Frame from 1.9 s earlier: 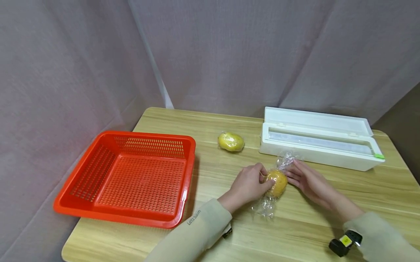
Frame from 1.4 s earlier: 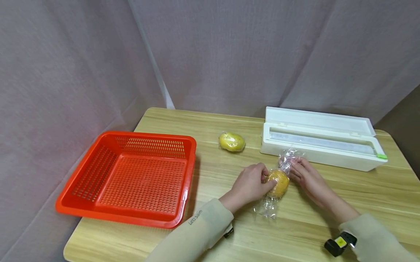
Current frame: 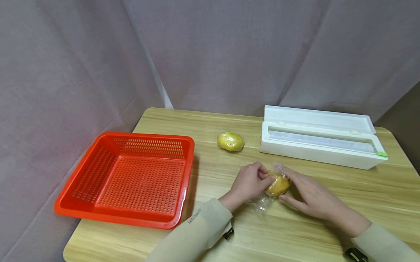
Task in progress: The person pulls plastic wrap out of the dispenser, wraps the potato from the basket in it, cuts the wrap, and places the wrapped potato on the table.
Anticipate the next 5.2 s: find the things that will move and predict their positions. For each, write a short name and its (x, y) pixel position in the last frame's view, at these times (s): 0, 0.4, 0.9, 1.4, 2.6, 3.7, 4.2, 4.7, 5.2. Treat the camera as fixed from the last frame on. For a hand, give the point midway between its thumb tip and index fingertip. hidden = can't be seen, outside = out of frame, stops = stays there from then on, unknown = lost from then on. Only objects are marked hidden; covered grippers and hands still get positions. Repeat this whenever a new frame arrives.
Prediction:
orange-yellow potato in plastic wrap: (278, 184) (278, 184) (278, 182) (277, 183) (273, 184) (277, 187) (273, 189) (270, 187) (270, 186)
left hand: (277, 177) (279, 182) (278, 180) (278, 180) (277, 179) (271, 176) (275, 181) (281, 190) (281, 192)
right hand: (286, 181) (290, 178) (288, 177) (287, 174) (279, 181) (295, 171) (296, 177) (293, 180) (294, 167)

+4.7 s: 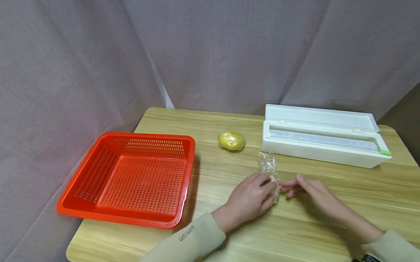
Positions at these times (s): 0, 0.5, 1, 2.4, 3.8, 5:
left hand: (282, 189) (282, 191) (281, 192) (278, 186) (273, 183) (269, 177)
right hand: (295, 179) (295, 166) (290, 158) (278, 173) (280, 170) (278, 175)

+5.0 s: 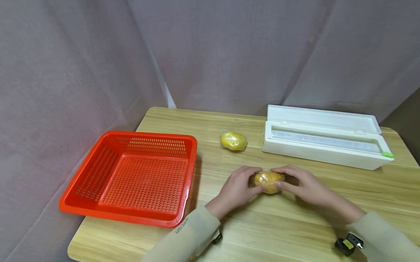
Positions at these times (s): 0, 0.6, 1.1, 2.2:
orange-yellow potato in plastic wrap: (268, 181) (266, 180) (265, 179) (255, 171)
left hand: (271, 178) (267, 174) (268, 176) (255, 166)

